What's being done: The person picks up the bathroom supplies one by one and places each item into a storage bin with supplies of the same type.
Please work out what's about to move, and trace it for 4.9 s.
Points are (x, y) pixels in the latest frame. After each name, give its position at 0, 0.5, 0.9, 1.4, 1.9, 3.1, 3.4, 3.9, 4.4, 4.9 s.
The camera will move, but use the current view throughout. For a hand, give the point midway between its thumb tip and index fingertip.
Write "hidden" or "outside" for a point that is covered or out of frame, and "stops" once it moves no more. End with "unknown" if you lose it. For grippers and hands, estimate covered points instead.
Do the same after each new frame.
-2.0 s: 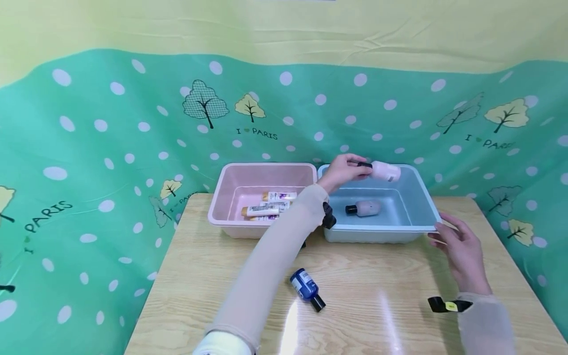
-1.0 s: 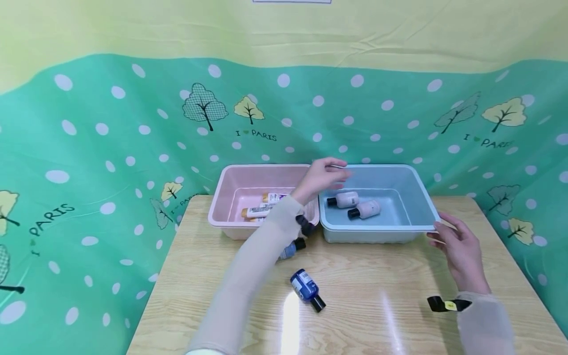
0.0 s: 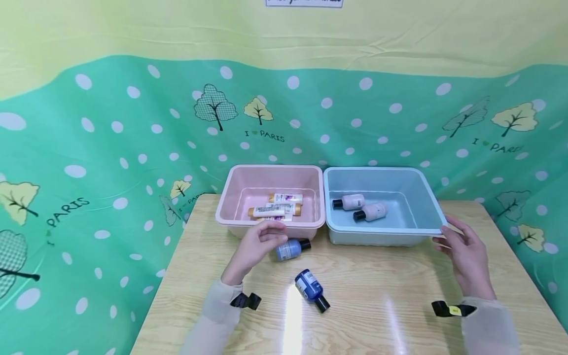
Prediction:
light blue bottle with black cap: (292, 249) (292, 249) (292, 249) (291, 249) (291, 249) (292, 254) (297, 254) (307, 246) (314, 226) (334, 197)
left hand: (283, 235) (273, 245) (271, 245) (274, 249) (277, 251) (277, 254) (279, 252) (288, 245) (295, 224) (314, 194)

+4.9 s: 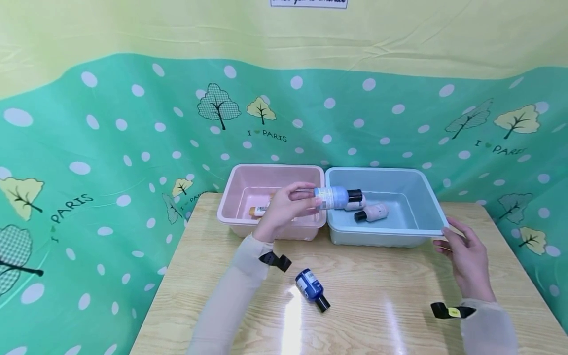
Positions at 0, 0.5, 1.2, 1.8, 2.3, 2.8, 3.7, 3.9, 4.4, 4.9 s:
light blue bottle with black cap: (336, 197) (361, 177) (387, 181) (371, 197) (379, 204) stops
left hand: (316, 194) (343, 174) (373, 174) (366, 175) (360, 182) (334, 201) (306, 253) (302, 261) (305, 276) (306, 280)

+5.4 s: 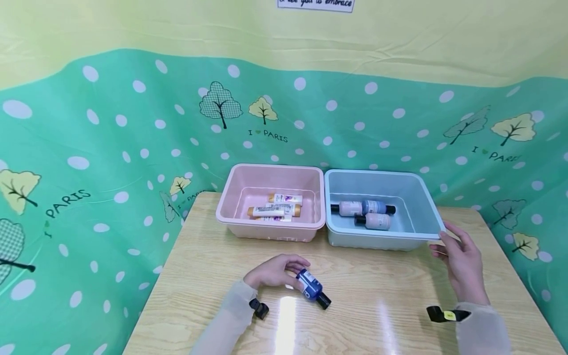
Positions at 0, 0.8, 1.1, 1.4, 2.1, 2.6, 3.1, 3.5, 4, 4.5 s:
dark blue bottle with black cap: (311, 287) (318, 275) (327, 271) (336, 256) (360, 208) (378, 179) (381, 176) (387, 210) (381, 223) (381, 223)
left hand: (304, 279) (307, 268) (313, 263) (320, 247) (344, 199) (365, 170) (372, 168) (370, 172) (365, 172) (356, 178)

